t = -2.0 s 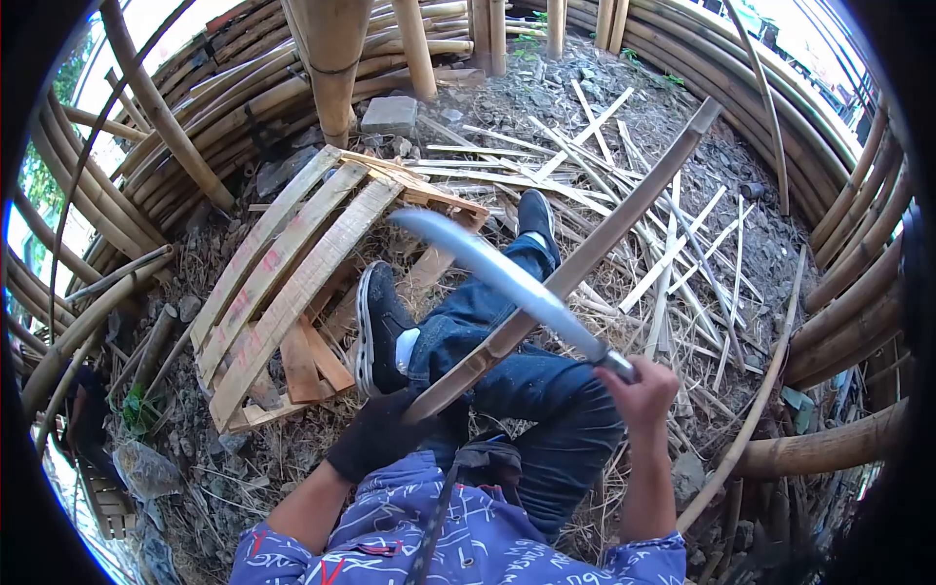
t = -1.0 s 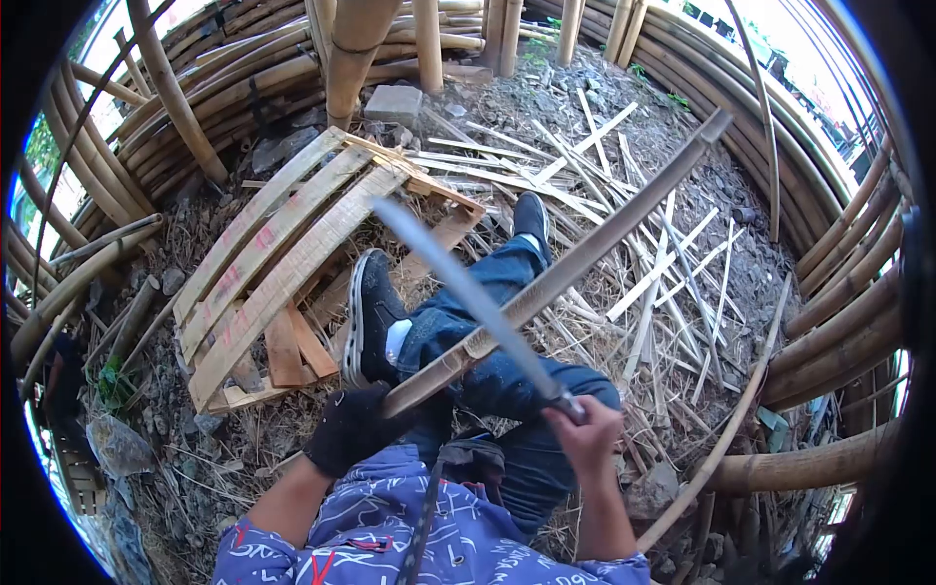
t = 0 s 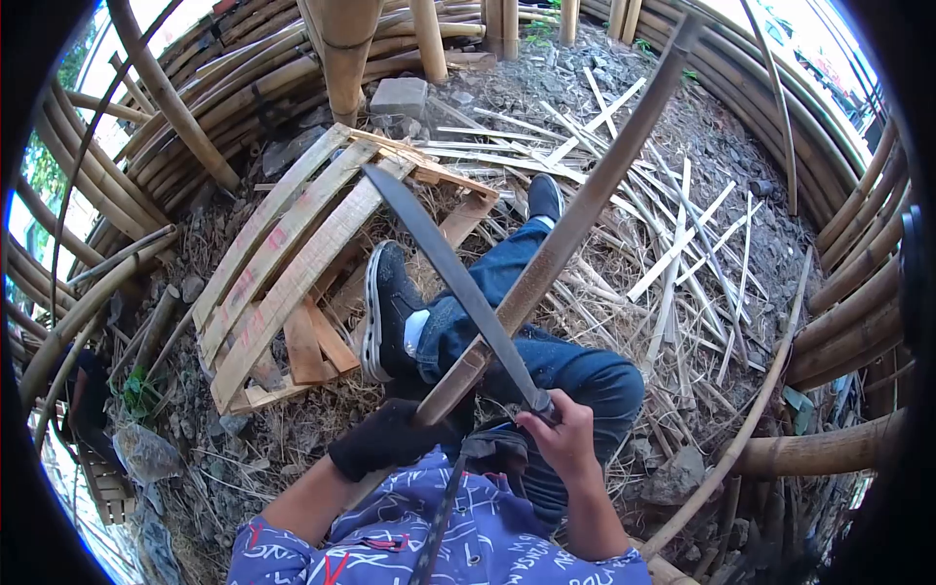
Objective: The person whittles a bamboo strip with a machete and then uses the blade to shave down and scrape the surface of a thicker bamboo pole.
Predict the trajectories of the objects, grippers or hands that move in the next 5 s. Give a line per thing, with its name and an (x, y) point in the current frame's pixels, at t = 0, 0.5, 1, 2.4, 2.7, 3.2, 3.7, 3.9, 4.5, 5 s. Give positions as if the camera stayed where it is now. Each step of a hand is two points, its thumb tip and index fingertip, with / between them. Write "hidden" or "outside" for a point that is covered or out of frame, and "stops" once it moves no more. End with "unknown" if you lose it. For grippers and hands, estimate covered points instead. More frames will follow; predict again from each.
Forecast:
long steel machete: (468, 292) (455, 262) (487, 300) (533, 300) (455, 324) (478, 320) (449, 330) (563, 253) (593, 274) (446, 337)
long split bamboo strip: (526, 292) (561, 319) (538, 326) (522, 328) (562, 340) (575, 336) (580, 326) (557, 320) (550, 328) (557, 335)
left hand: (449, 431)/(443, 436) (451, 468)/(445, 468) (451, 467)/(446, 459) (424, 453)/(417, 431) (440, 454)/(430, 434) (450, 445)/(440, 431) (419, 441)/(421, 428) (395, 451)/(396, 441) (407, 455)/(401, 447) (440, 457)/(422, 441)
right hand: (513, 410)/(537, 399) (523, 388)/(541, 389) (547, 390)/(574, 391) (578, 397)/(609, 397) (554, 400)/(586, 395) (563, 409)/(593, 404) (556, 411)/(588, 405) (600, 376)/(623, 378) (604, 372)/(618, 390) (517, 426)/(544, 423)

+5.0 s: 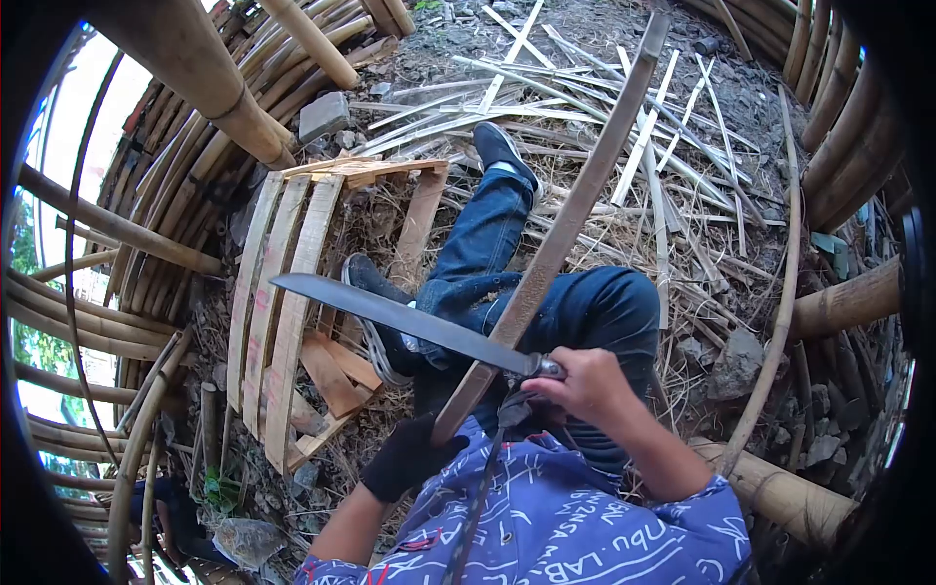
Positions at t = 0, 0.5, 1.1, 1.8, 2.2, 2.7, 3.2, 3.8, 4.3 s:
long steel machete: (421, 325) (539, 227) (450, 293) (470, 247) (453, 276) (432, 267) (592, 258) (620, 308) (611, 317)
long split bamboo strip: (538, 275) (534, 280) (538, 268) (528, 219) (541, 214) (554, 247) (571, 300) (542, 304) (475, 287)
left hand: (468, 440)/(449, 429) (461, 449)/(447, 438) (465, 443)/(449, 432) (465, 410)/(449, 397) (470, 404)/(447, 394) (480, 412)/(457, 398) (462, 420)/(455, 409) (449, 407)/(443, 421) (399, 391)/(394, 405)
right hand: (524, 385)/(556, 371) (589, 319)/(618, 326) (551, 363)/(582, 357) (536, 334)/(571, 335) (558, 316)/(594, 305) (550, 364)/(561, 361) (571, 379)/(581, 378) (614, 387)/(608, 382) (613, 394)/(606, 387)

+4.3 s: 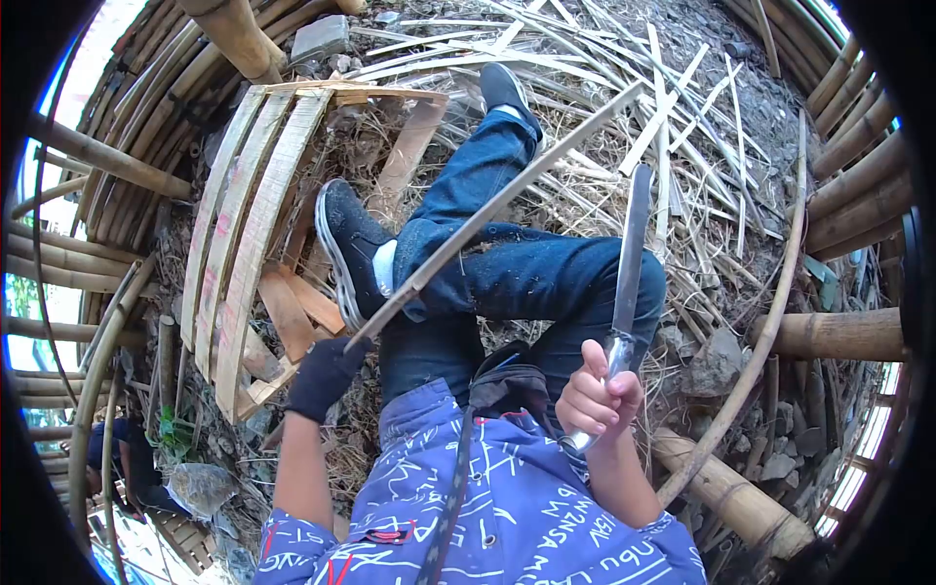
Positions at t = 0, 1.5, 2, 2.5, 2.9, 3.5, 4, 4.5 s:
long steel machete: (626, 292) (675, 296) (658, 286) (678, 249) (530, 236) (426, 225) (416, 255) (428, 213)
long split bamboo strip: (465, 233) (392, 271) (351, 247) (352, 210) (473, 228) (571, 233) (581, 239) (572, 230)
left hand: (365, 341)/(357, 356) (227, 347)/(205, 357) (162, 373)/(148, 378) (215, 338)/(212, 345) (361, 342)/(356, 370) (446, 350)/(442, 353) (465, 367)/(460, 366) (465, 350)/(456, 355)
right hand: (617, 380)/(609, 370) (646, 385)/(642, 377) (627, 387)/(624, 376) (606, 386)/(616, 370) (555, 374)/(553, 380) (529, 343)/(555, 329) (533, 350)/(571, 333) (533, 337)/(571, 326)

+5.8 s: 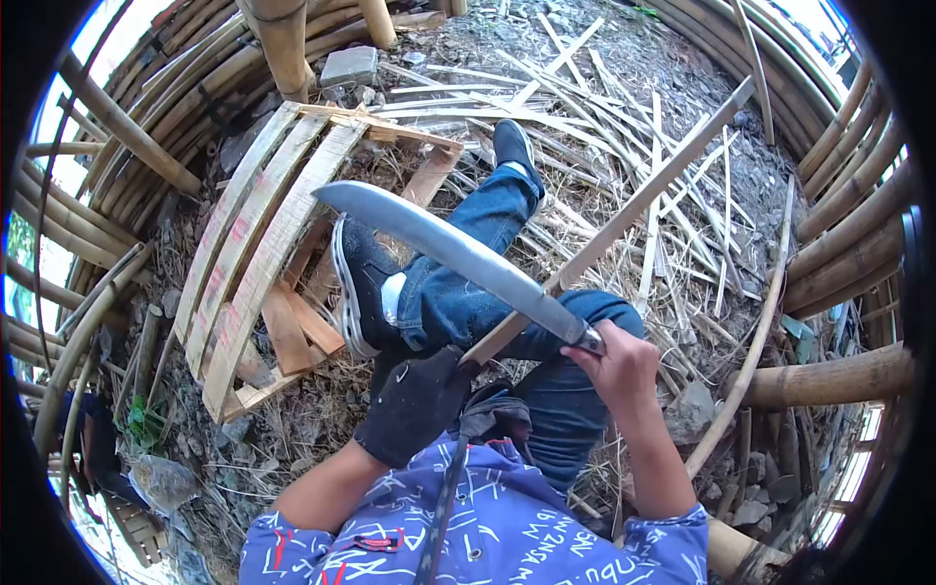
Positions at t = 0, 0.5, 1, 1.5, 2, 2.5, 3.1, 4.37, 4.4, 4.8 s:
long steel machete: (468, 256) (459, 263) (467, 259) (473, 281) (510, 231) (547, 312) (562, 246) (588, 248) (588, 251) (568, 255)
long split bamboo strip: (578, 265) (585, 261) (584, 258) (569, 280) (562, 282) (523, 240) (489, 190) (555, 268) (554, 272) (438, 307)
left hand: (469, 373)/(463, 373) (474, 366)/(467, 378) (486, 371)/(477, 377) (480, 383)/(471, 391) (475, 382)/(468, 384) (445, 364)/(443, 361) (414, 348)/(407, 335) (443, 329)/(437, 320) (435, 338)/(429, 325) (325, 398)/(309, 379)
right hand: (558, 345)/(596, 346) (552, 348)/(590, 348) (552, 348)/(592, 344) (555, 357)/(594, 356) (582, 327)/(614, 328) (542, 354)/(561, 374) (544, 384)/(550, 399) (559, 387)/(571, 401) (559, 386)/(570, 400) (544, 381)/(554, 390)

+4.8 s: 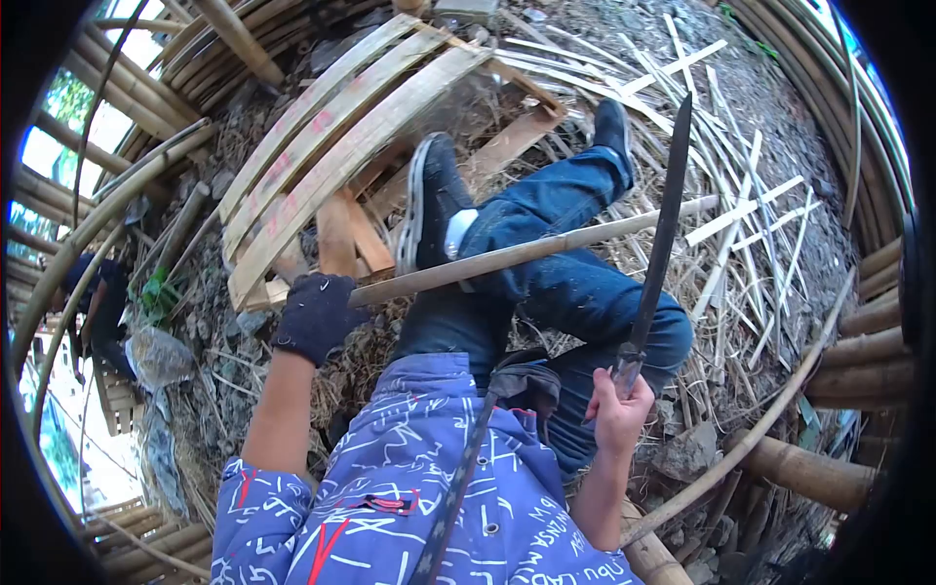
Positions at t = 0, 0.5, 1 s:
long steel machete: (661, 249) (587, 257) (519, 274)
left hand: (364, 314)/(353, 290) (353, 289)/(355, 269) (368, 313)/(354, 280)
right hand: (598, 366)/(603, 378) (553, 378)/(562, 381) (534, 382)/(549, 387)

